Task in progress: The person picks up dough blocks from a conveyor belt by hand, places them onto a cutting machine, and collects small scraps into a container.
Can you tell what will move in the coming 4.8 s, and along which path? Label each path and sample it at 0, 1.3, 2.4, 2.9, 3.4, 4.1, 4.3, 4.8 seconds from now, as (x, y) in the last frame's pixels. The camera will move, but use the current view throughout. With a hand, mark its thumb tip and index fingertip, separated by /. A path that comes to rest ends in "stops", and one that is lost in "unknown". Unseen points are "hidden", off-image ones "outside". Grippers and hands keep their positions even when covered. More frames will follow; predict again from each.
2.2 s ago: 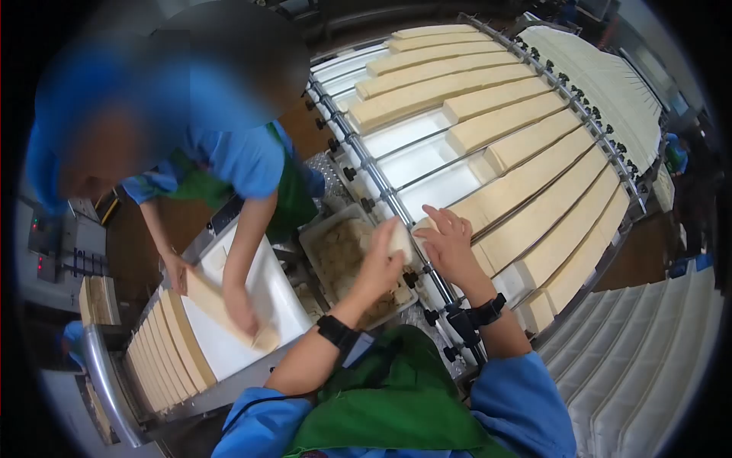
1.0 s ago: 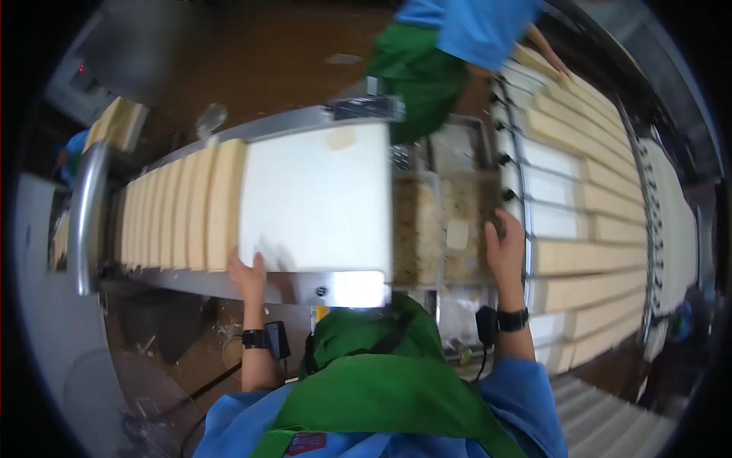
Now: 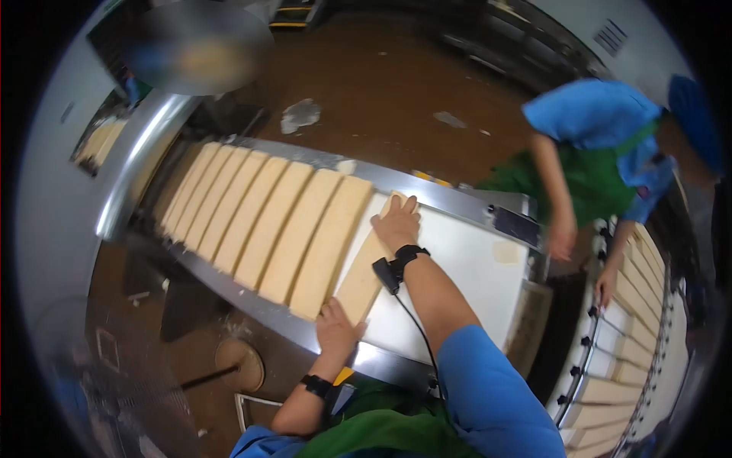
long dough block: (367, 266) (591, 357) (618, 373) stops
long dough block: (300, 235) (300, 235) (300, 235) (300, 235) (300, 235) (300, 235) (300, 235) (364, 251)
left hand: (363, 324)/(330, 298) (595, 368)/(608, 351) (499, 378)/(501, 375) (506, 382)/(505, 383) (501, 379)/(500, 380) (469, 359)/(472, 353) (371, 326)/(334, 320) (362, 310)/(322, 292)
right hand: (377, 218)/(398, 201) (616, 361)/(610, 365) (591, 365)/(600, 360) (593, 366)/(599, 361) (590, 367)/(594, 363) (594, 351)/(596, 345) (564, 339)/(565, 332) (401, 247)/(418, 223)

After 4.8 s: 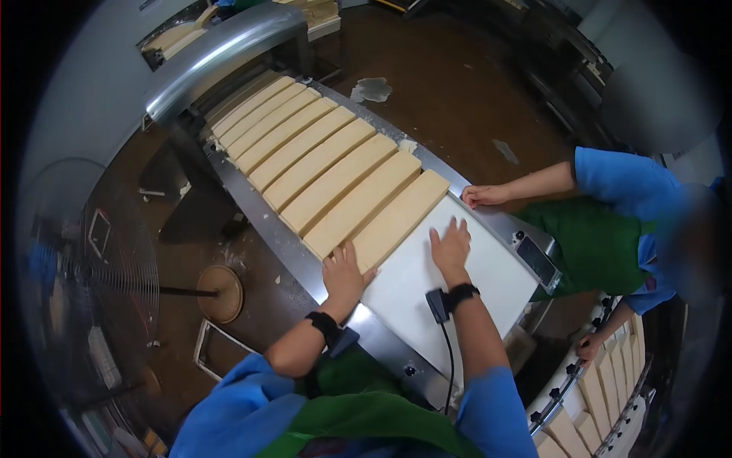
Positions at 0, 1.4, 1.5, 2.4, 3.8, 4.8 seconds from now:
long dough block: (399, 221) (580, 407) (582, 404) (589, 421) stops
left hand: (375, 273)/(346, 241) (556, 399)/(582, 386) (567, 394)/(591, 383) (572, 397)/(579, 390) (444, 381)/(450, 380) (440, 379)/(446, 381)
right hand: (432, 232)/(455, 218) (593, 413)/(584, 419) (587, 411)/(578, 415) (590, 406)/(597, 403) (569, 397)/(575, 394) (568, 395)/(573, 391)

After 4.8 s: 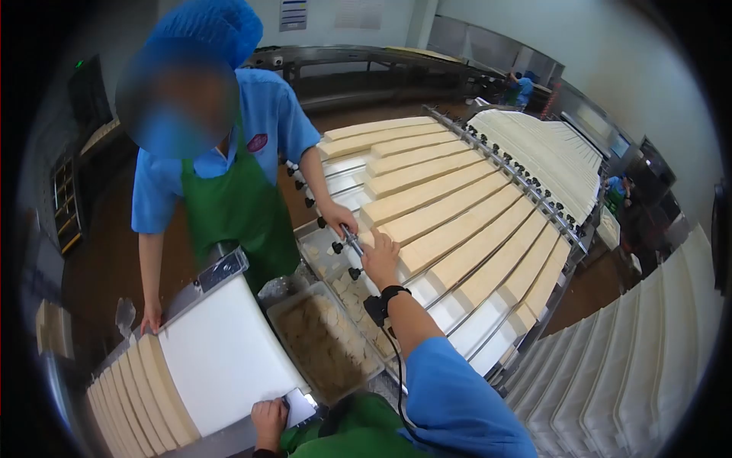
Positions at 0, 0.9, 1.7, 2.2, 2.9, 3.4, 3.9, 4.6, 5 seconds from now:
long dough block: (149, 395) (149, 395) (145, 393) (153, 396) (295, 344) (471, 341) (492, 315) stops
long dough block: (136, 402) (136, 402) (136, 402) (136, 402) (136, 402) (136, 402) (136, 402) (136, 402) (152, 392)
left hand: (280, 404)/(279, 401) (244, 421)/(242, 417) (182, 421)/(164, 430) (184, 421)/(166, 428) (268, 386)/(243, 363) (435, 386)/(444, 360) (413, 351)/(426, 326) (215, 409)/(208, 404) (193, 426)/(171, 433)
right hand: (366, 253)/(364, 247) (371, 252)/(367, 242) (177, 369)/(171, 350) (141, 364)/(141, 342) (326, 308)/(359, 294) (492, 306)/(502, 301) (450, 352)/(454, 328) (313, 347)/(310, 334) (192, 367)/(185, 346)

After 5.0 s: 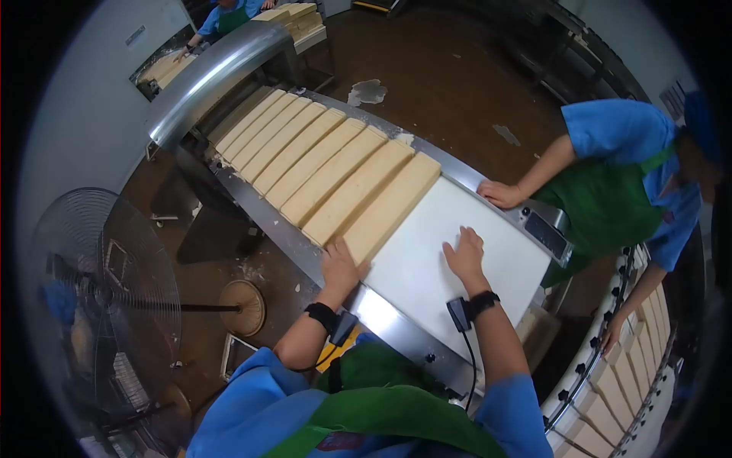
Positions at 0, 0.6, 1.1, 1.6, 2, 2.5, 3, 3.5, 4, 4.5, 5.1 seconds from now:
long dough block: (391, 208) (399, 229) (502, 328) outside outside outside outside outside stops
long dough block: (358, 191) (358, 191) (358, 191) (358, 191) (358, 191) (358, 191) (358, 191) (358, 191) (398, 216) (395, 227) (495, 314)
left hand: (367, 264)/(336, 237) (372, 272)/(353, 239) (461, 340)/(474, 310) outside outside outside (525, 425)/(535, 416) (474, 341)/(479, 332) (371, 278)/(340, 249) (376, 281)/(354, 244) (449, 333)/(459, 300)
right hand: (444, 245)/(462, 227) (426, 185)/(452, 175) (545, 324)/(565, 336) outside outside outside outside (540, 423)/(560, 416) (484, 288)/(499, 273) (417, 176)/(439, 163) (531, 299)/(555, 312)

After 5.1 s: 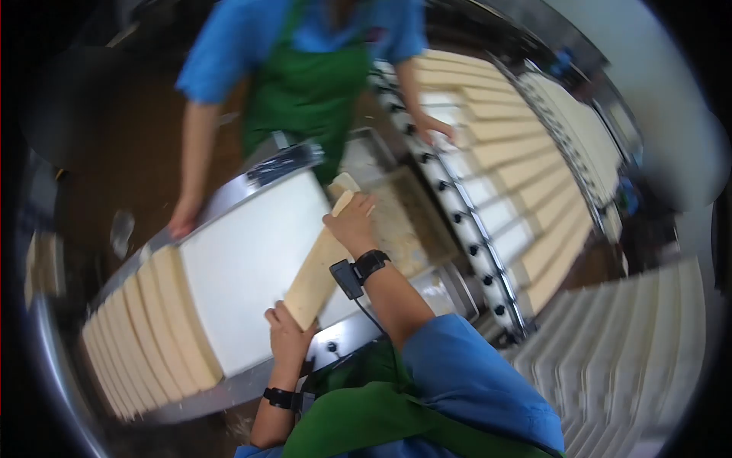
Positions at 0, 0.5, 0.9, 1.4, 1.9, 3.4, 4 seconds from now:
long dough block: (319, 266) (496, 257) (519, 244) (541, 234) (529, 238) (541, 225) (541, 225)
long dough block: (151, 338) (151, 338) (151, 338) (151, 338) (151, 338) (151, 338) (195, 306)
left hand: (312, 324)/(282, 301) (483, 294)/(488, 257) (500, 266)/(513, 247) (447, 267)/(454, 244) (366, 299)/(362, 284) (231, 348)/(202, 360) (235, 358)/(197, 360)
right hand: (328, 218)/(358, 195) (525, 229)/(532, 232) (520, 233)/(529, 221) (499, 262)/(501, 255) (491, 260)/(516, 243) (444, 237)/(446, 221) (180, 274)/(178, 244)

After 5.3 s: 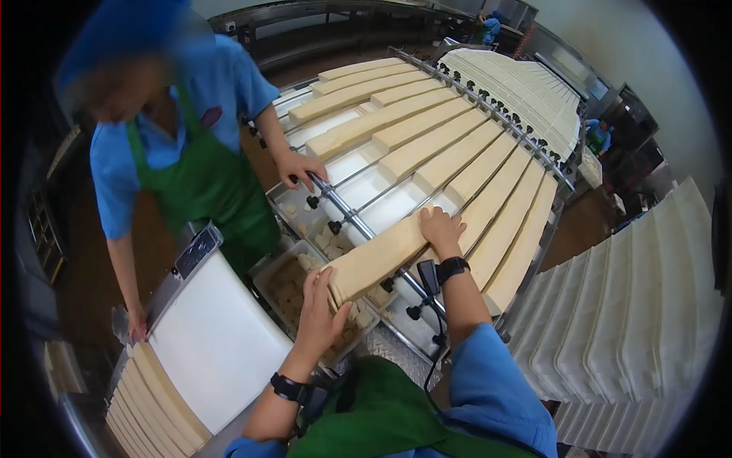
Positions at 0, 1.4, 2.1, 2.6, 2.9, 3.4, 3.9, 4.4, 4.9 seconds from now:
long dough block: (377, 256) (440, 220) (432, 223) (436, 221) (432, 221) (432, 220) (427, 217) stops
left hand: (345, 305)/(328, 268) (241, 396)/(242, 396) (240, 392)/(243, 392) (240, 392)/(243, 391) (240, 391)/(243, 391) (280, 380)/(278, 375) (284, 371)/(288, 361) (228, 393)/(228, 384) (191, 429)/(186, 420)
right hand: (422, 217)/(438, 213) (384, 263)/(384, 248) (386, 260)/(400, 235) (388, 258)/(399, 236) (389, 257)/(393, 239) (390, 252)/(385, 242) (385, 249)/(379, 238) (376, 243)/(381, 220) (378, 243)/(395, 219)

